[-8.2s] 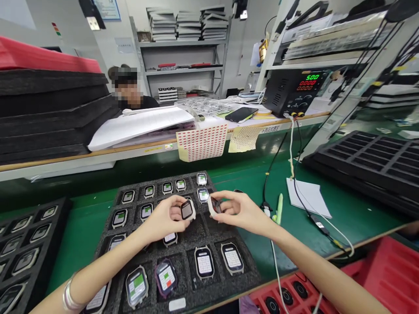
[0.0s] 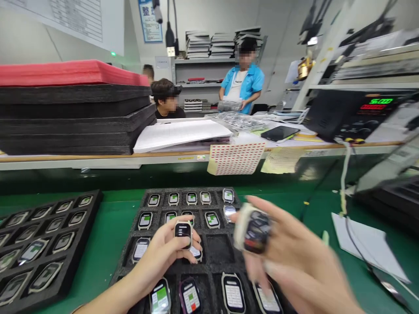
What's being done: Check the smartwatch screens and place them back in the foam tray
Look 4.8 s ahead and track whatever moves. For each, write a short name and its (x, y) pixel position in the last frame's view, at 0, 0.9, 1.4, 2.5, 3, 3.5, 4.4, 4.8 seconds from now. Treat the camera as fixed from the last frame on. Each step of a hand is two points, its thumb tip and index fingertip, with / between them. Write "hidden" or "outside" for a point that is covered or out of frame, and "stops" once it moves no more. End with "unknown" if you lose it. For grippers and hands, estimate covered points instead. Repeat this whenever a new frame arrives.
silver square smartwatch: (183, 234) (187, 238) (186, 238) (185, 238) (191, 242) (221, 254) (217, 248) (217, 248)
silver square smartwatch: hidden (221, 237) (216, 234) (219, 247) (243, 243) (248, 246) hidden hidden
silver square smartwatch: hidden hidden hidden hidden hidden (167, 248) (169, 238) (169, 206)
silver square smartwatch: (195, 253) (195, 253) hidden hidden hidden hidden (198, 233) (205, 210)
left hand: (193, 237)/(195, 216) (199, 250)/(197, 217) (198, 251)/(196, 217) (197, 250)/(195, 216) (204, 260)/(196, 212) (227, 268)/(228, 242) (174, 249)/(174, 231) (179, 218)/(172, 197)

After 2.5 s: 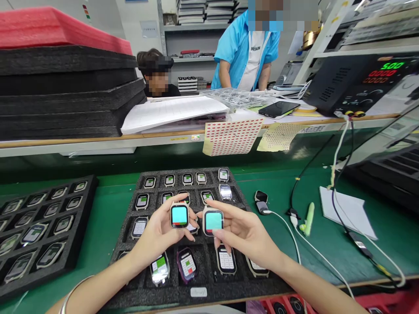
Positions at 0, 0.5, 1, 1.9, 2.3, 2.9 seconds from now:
silver square smartwatch: (179, 215) (186, 218) (216, 227) (212, 222) stops
silver square smartwatch: (213, 221) (237, 216) (241, 219) hidden hidden hidden
silver square smartwatch: hidden hidden (165, 225) (166, 216) (162, 185) (171, 193)
silver square smartwatch: hidden hidden hidden (194, 209) (200, 188) (205, 195)
left hand: (192, 225)/(190, 194) (199, 233)/(192, 191) (221, 238)/(223, 216) (171, 225)/(170, 209) (173, 196)/(166, 176) (178, 198)/(179, 177)
right hand: (215, 232)/(207, 198) (236, 228)/(228, 199) (244, 223)/(234, 208) (191, 222)/(188, 203) (195, 202)/(196, 176) (203, 189)/(198, 183)

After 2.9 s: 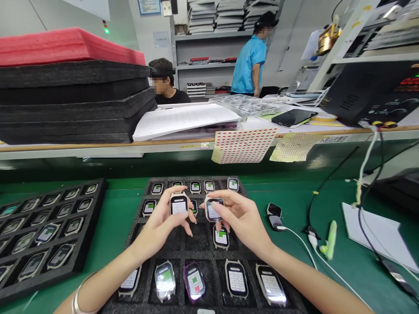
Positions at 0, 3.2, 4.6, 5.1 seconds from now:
silver square smartwatch: (179, 206) (163, 228) hidden hidden
silver square smartwatch: (214, 209) (221, 231) (216, 239) (216, 238)
left hand: (186, 211)/(187, 188) (168, 245)/(170, 202) unknown
right hand: (212, 203)/(207, 196) (223, 242)/(217, 211) (221, 250)/(211, 214) (222, 250)/(211, 214)

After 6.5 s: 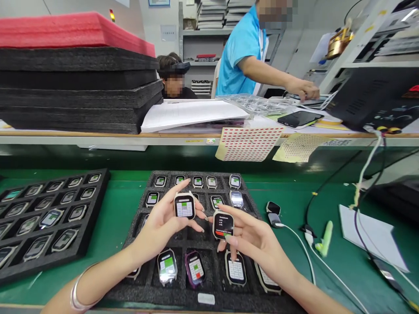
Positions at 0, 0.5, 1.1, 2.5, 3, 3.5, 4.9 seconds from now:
silver square smartwatch: (184, 207) (187, 208) (185, 212) (175, 224) (174, 225) stops
silver square smartwatch: (223, 225) (223, 226) (224, 233) (199, 228) (202, 229) stops
silver square smartwatch: (148, 224) (148, 224) (148, 224) (148, 224) (148, 224) (149, 223) (210, 204)
silver square smartwatch: (134, 272) (134, 272) (134, 272) (134, 272) (134, 272) (132, 260) (174, 199)
left hand: (193, 213)/(192, 179) (200, 215)/(195, 180) (198, 209)/(200, 187) (176, 236)/(185, 213) (121, 271)/(131, 257) (128, 277)/(140, 250) (179, 198)/(182, 184)
right hand: (227, 236)/(219, 205) (227, 235)/(218, 207) (229, 223)/(216, 215) (200, 228)/(189, 208) (152, 224)/(152, 215) (148, 233)/(148, 219) (207, 199)/(201, 189)

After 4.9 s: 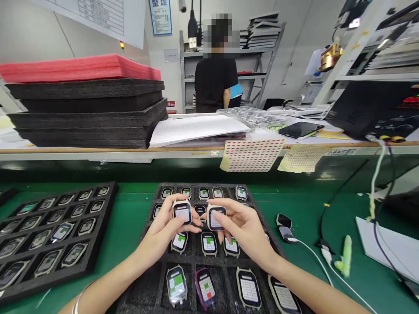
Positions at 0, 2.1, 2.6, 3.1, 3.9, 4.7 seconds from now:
silver square smartwatch: (217, 217) hidden hidden (236, 240) (234, 238) (240, 248)
silver square smartwatch: (182, 213) hidden hidden (155, 238) (198, 229) (198, 234)

